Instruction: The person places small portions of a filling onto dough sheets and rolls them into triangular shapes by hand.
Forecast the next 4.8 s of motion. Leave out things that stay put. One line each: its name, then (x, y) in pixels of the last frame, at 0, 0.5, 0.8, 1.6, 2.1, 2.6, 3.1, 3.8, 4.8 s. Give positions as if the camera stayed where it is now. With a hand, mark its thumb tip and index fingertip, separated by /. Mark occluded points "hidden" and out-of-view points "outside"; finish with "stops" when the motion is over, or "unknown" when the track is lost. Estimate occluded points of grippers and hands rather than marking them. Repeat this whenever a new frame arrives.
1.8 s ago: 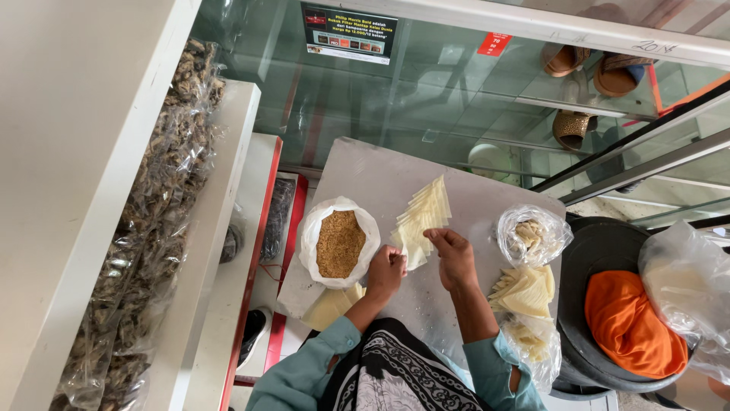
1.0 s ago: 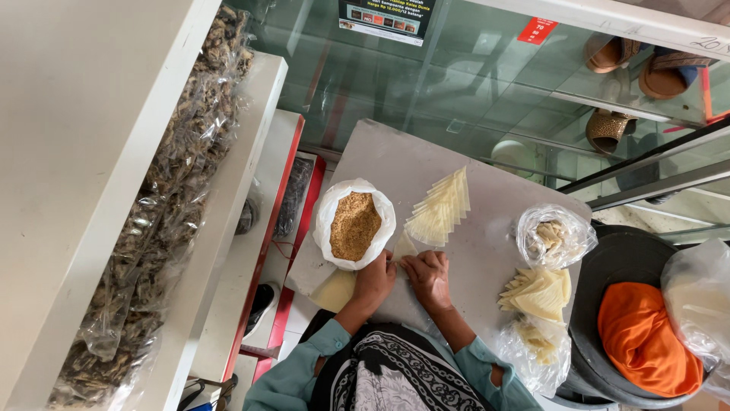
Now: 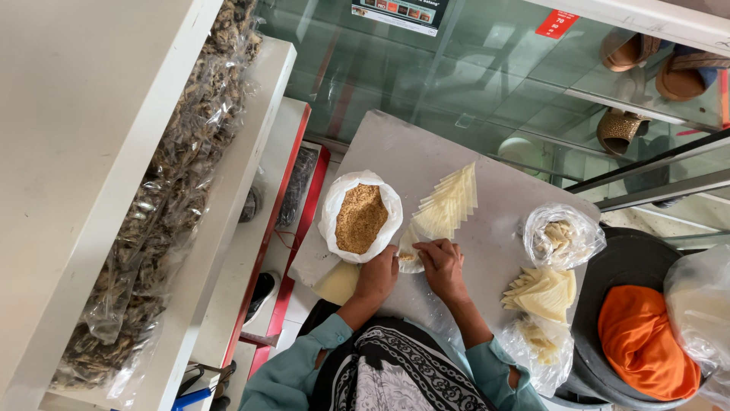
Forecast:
right hand: (419, 254)/(415, 245) (361, 236)/(364, 225) (363, 232)/(363, 229) (413, 255)/(412, 253) (414, 258)/(416, 253) (427, 266)/(429, 259) (427, 264)/(426, 259) (414, 260)/(418, 248) (415, 270)/(410, 254)

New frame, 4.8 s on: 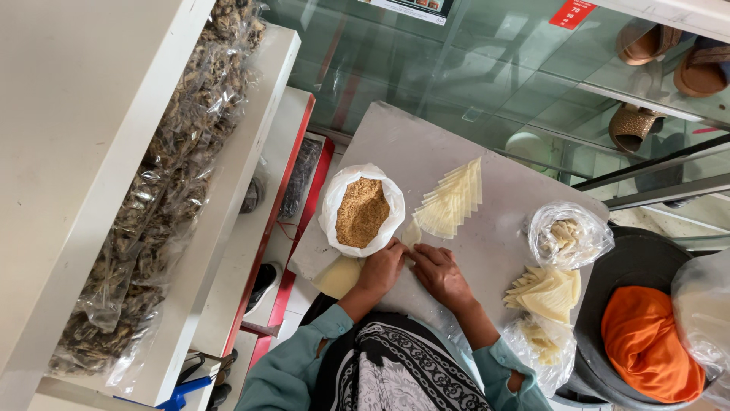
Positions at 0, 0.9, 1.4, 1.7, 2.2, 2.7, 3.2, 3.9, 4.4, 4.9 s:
right hand: (416, 268)/(411, 251) (417, 269)/(418, 265) (417, 270)/(416, 264) (416, 269)/(413, 263) (415, 267)/(416, 263) (416, 266)/(418, 260) (420, 262)/(419, 252) (423, 258)/(421, 253) (427, 259)/(422, 249) (427, 256)/(425, 247)

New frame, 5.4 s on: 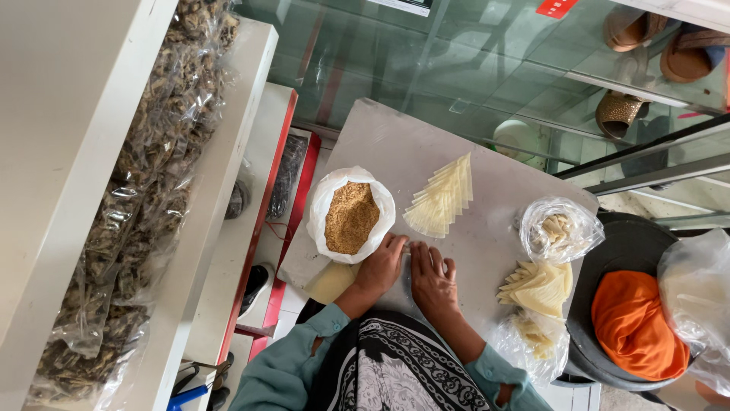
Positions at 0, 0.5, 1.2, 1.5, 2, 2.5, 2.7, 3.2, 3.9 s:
thin pale dough sheet: (407, 248) (409, 241) (412, 234) (410, 227) (436, 242) (555, 237) (554, 237) hidden hidden
thin pale dough sheet: hidden hidden hidden hidden (427, 217) (427, 217) (428, 217) (430, 222) (421, 238)
left hand: (401, 251)/(405, 239) (398, 253)/(405, 234) (394, 252)/(400, 234) (393, 250)/(398, 233) (397, 250)/(403, 235) (419, 227)/(414, 210) (418, 225)/(414, 216) (428, 234)/(422, 226) (414, 243)/(407, 229)
right hand: (422, 273)/(416, 244) (422, 272)/(415, 243) (433, 248)/(427, 230) (413, 240)/(418, 221) (442, 243)/(429, 243) (553, 243)/(562, 237) (546, 237)/(558, 232) (365, 233)/(367, 214) (374, 229)/(373, 217)

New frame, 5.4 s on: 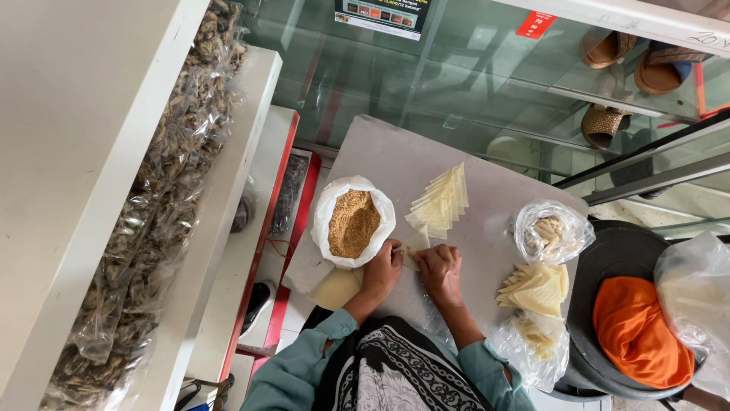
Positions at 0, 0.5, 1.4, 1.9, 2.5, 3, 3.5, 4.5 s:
right hand: (418, 258)/(418, 253) (414, 247)/(418, 238) (354, 232)/(356, 231) (421, 249)/(423, 247) (423, 250)/(421, 246) (429, 255)/(433, 248) (430, 266)/(435, 263) (429, 256)/(426, 247)

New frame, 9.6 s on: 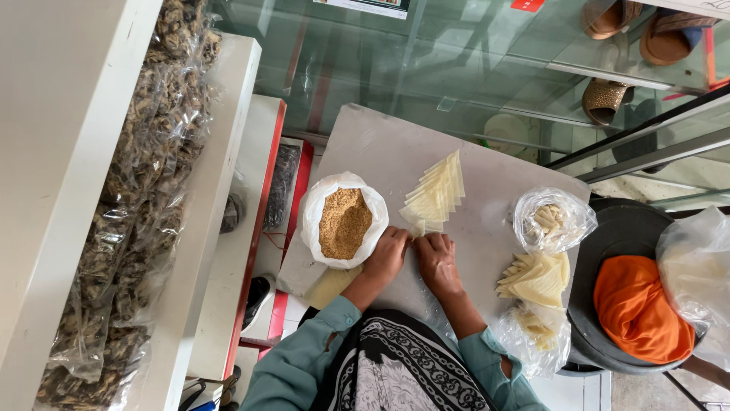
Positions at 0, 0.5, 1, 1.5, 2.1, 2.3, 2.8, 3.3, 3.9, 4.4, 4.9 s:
thin pale dough sheet: (413, 234) (412, 237) (412, 236) (411, 237) (411, 245) (407, 242) (404, 240) (410, 233) (418, 232) (416, 243) (426, 256)
left hand: (405, 243)/(407, 239) (403, 241)/(406, 239) (406, 238)/(407, 234) (404, 242)/(405, 239) (403, 247)/(403, 246) (399, 242)/(400, 238) (396, 241)/(398, 235) (395, 242)/(398, 232) (396, 245)/(399, 234) (416, 248)/(419, 240) (425, 258)/(425, 256)
right hand: (419, 249)/(415, 241) (419, 247)/(417, 240) (415, 243)/(417, 239) (415, 246)/(417, 241) (420, 272)/(414, 249) (419, 270)/(417, 242) (421, 256)/(414, 228) (438, 244)/(424, 212) (420, 235)/(422, 229) (439, 247)/(422, 243) (431, 263)/(435, 255)

